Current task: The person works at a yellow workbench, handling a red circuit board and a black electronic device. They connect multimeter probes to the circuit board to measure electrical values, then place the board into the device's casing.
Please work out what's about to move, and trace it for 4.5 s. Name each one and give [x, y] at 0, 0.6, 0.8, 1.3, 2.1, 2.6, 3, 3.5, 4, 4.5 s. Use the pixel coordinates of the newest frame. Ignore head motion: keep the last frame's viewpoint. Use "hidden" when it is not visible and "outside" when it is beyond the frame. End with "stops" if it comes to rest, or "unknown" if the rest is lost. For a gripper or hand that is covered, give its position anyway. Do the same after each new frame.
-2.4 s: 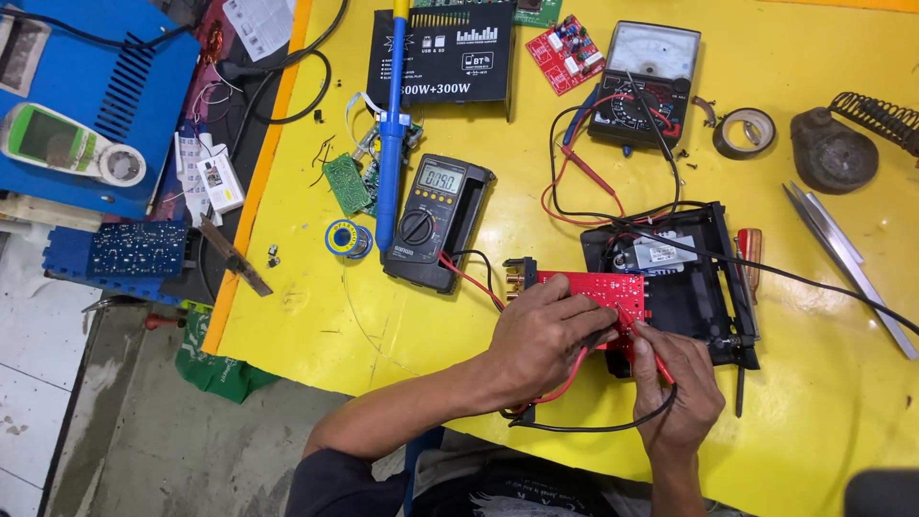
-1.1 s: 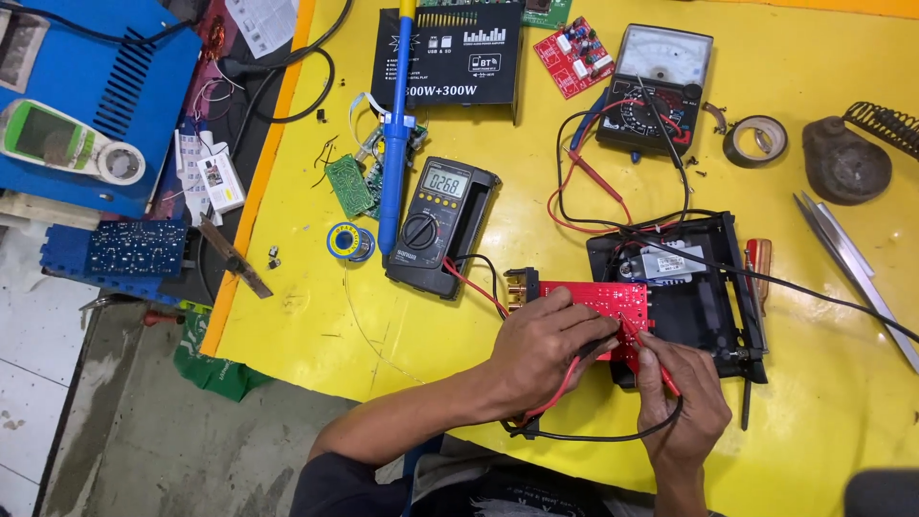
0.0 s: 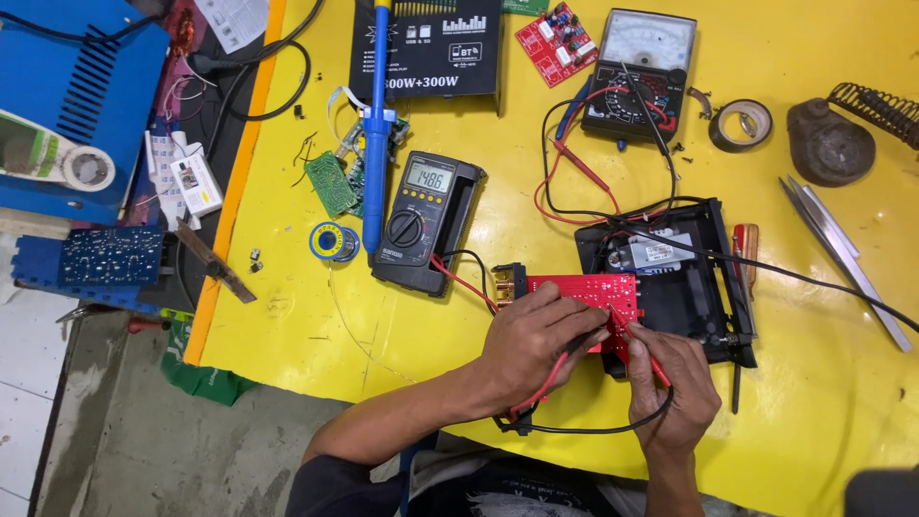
black multimeter probe: [583, 339] [578, 331] [577, 332] [576, 335] [578, 333] [576, 334] [576, 334] [576, 334] [576, 333] [565, 328]

